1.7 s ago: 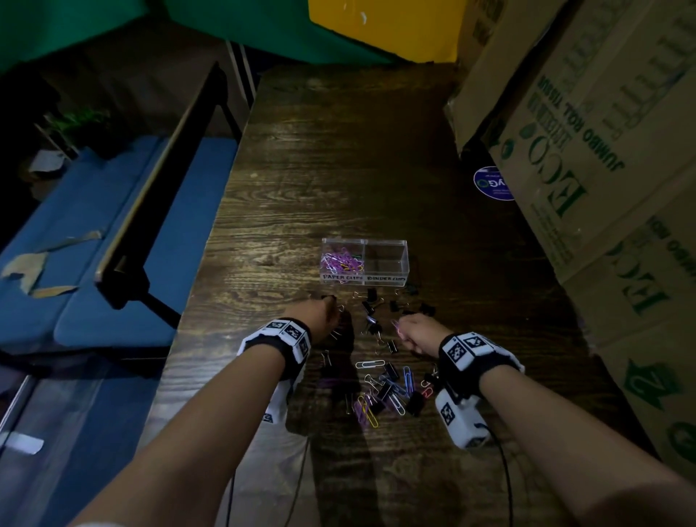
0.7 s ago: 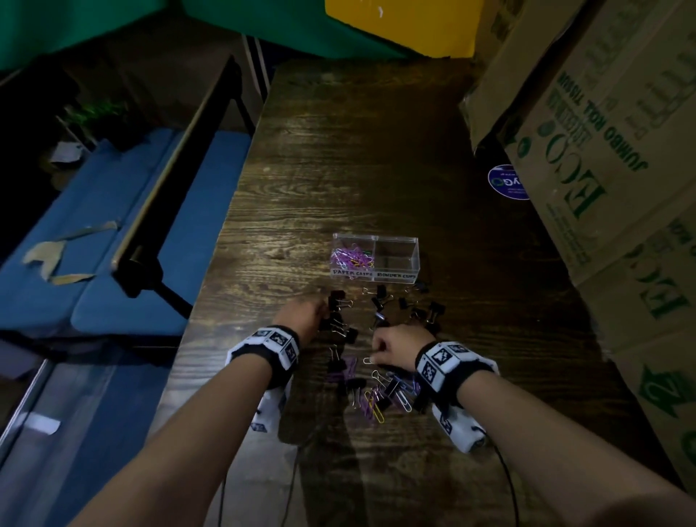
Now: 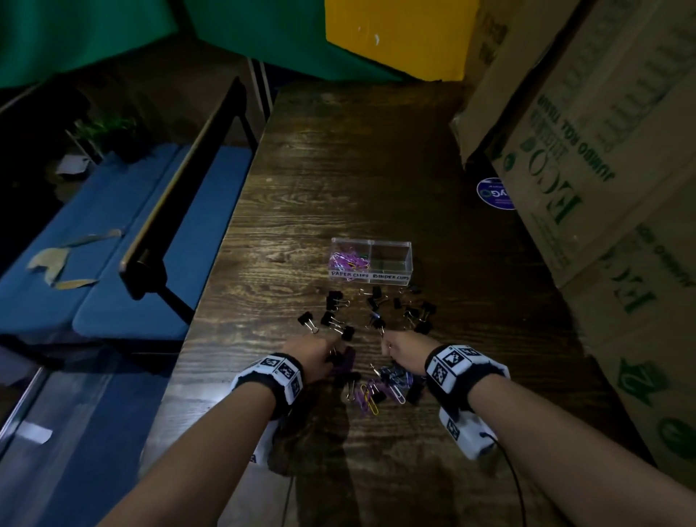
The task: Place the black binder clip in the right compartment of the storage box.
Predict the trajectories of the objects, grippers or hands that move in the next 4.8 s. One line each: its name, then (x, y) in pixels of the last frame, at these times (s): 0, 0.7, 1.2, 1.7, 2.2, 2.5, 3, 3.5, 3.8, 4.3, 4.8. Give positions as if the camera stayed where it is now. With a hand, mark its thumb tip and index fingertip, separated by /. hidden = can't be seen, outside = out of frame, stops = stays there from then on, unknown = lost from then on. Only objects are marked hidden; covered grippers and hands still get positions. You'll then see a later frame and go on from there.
left hand: (330, 361)/(337, 342) (332, 364)/(334, 331) (336, 352)/(333, 341) (331, 337)/(336, 324) (350, 329)/(335, 335) (339, 333)/(344, 328) (350, 384)/(347, 359) (341, 354)/(330, 344) (333, 335)/(326, 316) (356, 356)/(347, 348) (360, 345)/(354, 350)
right hand: (389, 346)/(386, 354) (400, 342)/(411, 336) (389, 369)/(396, 362) (396, 373)/(418, 366) (392, 383)/(425, 371) (399, 371)/(421, 366) (385, 371)/(414, 372) (388, 376)/(403, 377) (393, 369)/(398, 371) (413, 347)/(420, 359) (411, 346)/(414, 359)

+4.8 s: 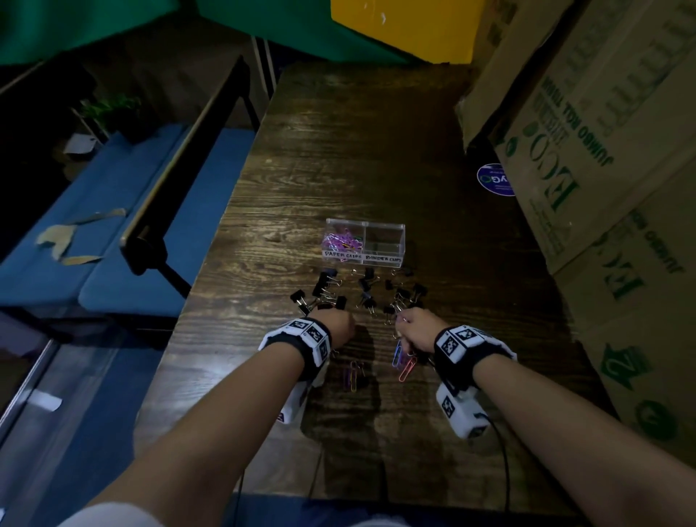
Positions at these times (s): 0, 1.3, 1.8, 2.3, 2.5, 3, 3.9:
bunch of colored paper clips: (402, 318) (393, 350) (389, 343) (405, 314) (416, 317) (394, 337) (433, 330)
left hand: (349, 322)/(344, 327) (364, 359)/(350, 356) (348, 337)/(338, 338) (340, 311)/(338, 321) (338, 313)/(342, 323) (309, 307)/(289, 327) (312, 342)/(297, 345)
right hand: (398, 325)/(400, 336) (399, 361)/(392, 339) (391, 349)/(396, 342) (405, 322)/(402, 312) (419, 323)/(406, 318) (396, 356)/(393, 335) (433, 334)/(437, 336)

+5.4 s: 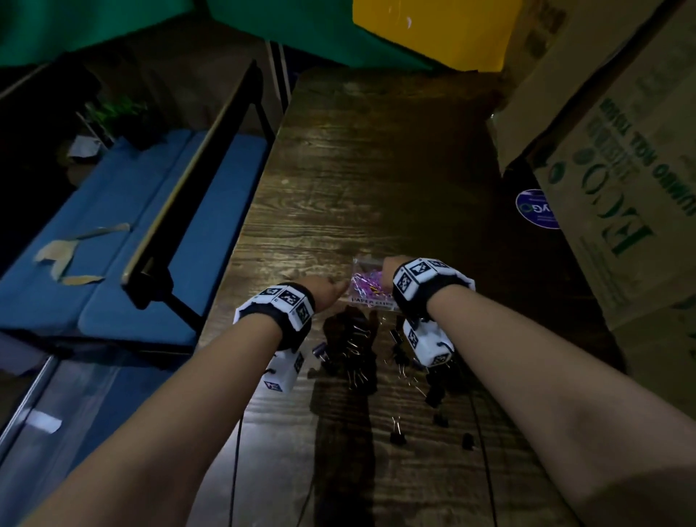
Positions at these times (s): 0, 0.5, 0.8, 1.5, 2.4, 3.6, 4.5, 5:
pile of black binder clips: (375, 348) (375, 348) (375, 348) (404, 360) (411, 362) (400, 349) stops
left hand: (348, 281)/(327, 296) (380, 268)/(375, 267) (386, 283)/(383, 273) (369, 344)/(351, 316) (398, 407)/(384, 334) (377, 359)/(373, 329) (383, 342)/(361, 362) (342, 359)/(346, 343)
right hand: (382, 279)/(386, 274) (402, 273)/(406, 280) (457, 324)/(459, 328) (450, 384)/(465, 339) (434, 412)/(446, 335) (432, 366)/(417, 343) (433, 355)/(453, 381) (399, 481)/(427, 459)

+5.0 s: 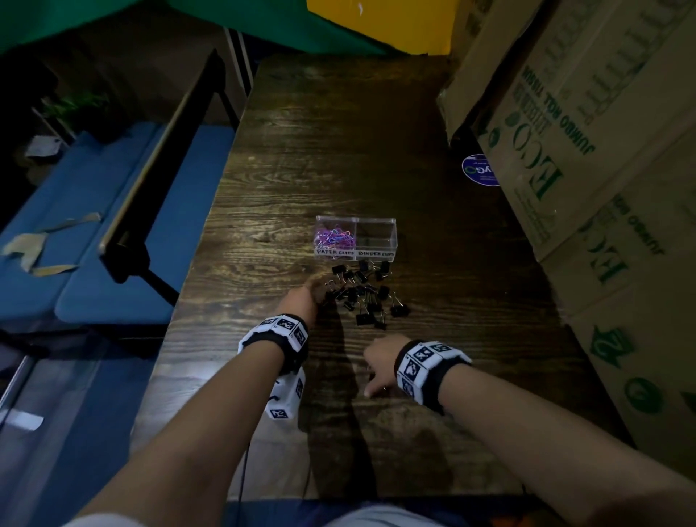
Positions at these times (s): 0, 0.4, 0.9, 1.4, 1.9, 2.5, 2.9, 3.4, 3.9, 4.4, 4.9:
left hand: (310, 300)/(314, 289) (325, 318)/(302, 294) (322, 297)/(313, 293) (304, 286)/(307, 278) (324, 303)/(299, 310) (306, 302)/(303, 305) (314, 301)/(311, 299) (336, 229)/(335, 230) (377, 229)/(374, 210) (340, 271)/(336, 269) (323, 278)/(325, 267)
right hand: (363, 391)/(387, 373) (392, 322)/(397, 334) (384, 310)/(408, 309) (407, 300)/(409, 302) (376, 313)/(400, 317) (365, 313)/(389, 324) (377, 321)/(389, 326) (379, 213)/(381, 216) (388, 230)/(390, 235) (396, 280)/(377, 266) (391, 287)/(384, 269)

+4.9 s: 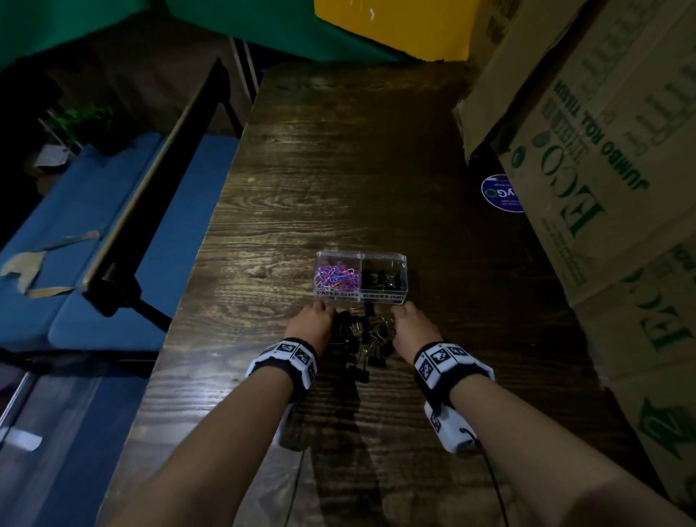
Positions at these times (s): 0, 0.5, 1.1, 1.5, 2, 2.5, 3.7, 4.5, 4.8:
handful of black binder clips: hidden (388, 342) (407, 331) (377, 349) (380, 347) (372, 349) (386, 340) (408, 323) (396, 321)
handful of black binder clips: hidden hidden (327, 323) (343, 330) (351, 338) (319, 332) (352, 345) (339, 322) (347, 313)
left hand: (323, 323)/(327, 309) (328, 326)/(328, 310) (320, 314)/(316, 313) (344, 352)/(340, 324) (346, 344)/(349, 324) (312, 326)/(304, 322) (367, 360)/(348, 345) (331, 318)/(330, 317) (345, 317)/(339, 299)
right hand: (400, 335)/(392, 313) (382, 348)/(392, 340) (403, 332)/(399, 331) (369, 353)/(391, 371) (381, 357)/(387, 358) (370, 357)/(364, 366) (383, 341)/(381, 337) (405, 334)/(398, 323) (388, 327)/(389, 329)

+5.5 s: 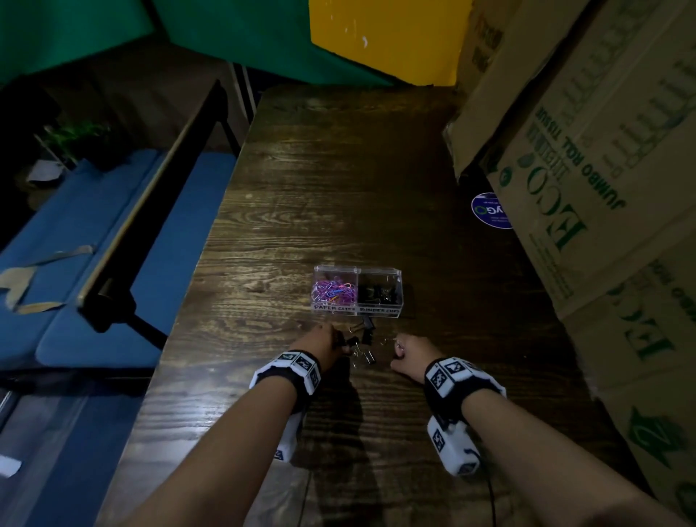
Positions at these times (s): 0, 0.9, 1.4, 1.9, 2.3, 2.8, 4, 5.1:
handful of black binder clips: (395, 346) (389, 355) (383, 360) (392, 362) (410, 343) (375, 346) (409, 344) (370, 348)
handful of black binder clips: (345, 342) (329, 342) (321, 362) (337, 347) (375, 341) (359, 338) (370, 331) (309, 342)
left hand: (345, 348)/(329, 331) (330, 340)/(316, 337) (324, 376)/(313, 355) (329, 352)/(332, 340) (371, 349)/(370, 325) (361, 352)/(353, 327) (367, 326)/(354, 324) (313, 340)/(297, 345)
right hand: (392, 362)/(399, 358) (383, 359)/(384, 347) (384, 376)/(389, 358) (399, 375)/(401, 369) (398, 345)/(406, 340) (374, 351)/(379, 336) (404, 348)/(405, 345) (371, 356)/(376, 343)

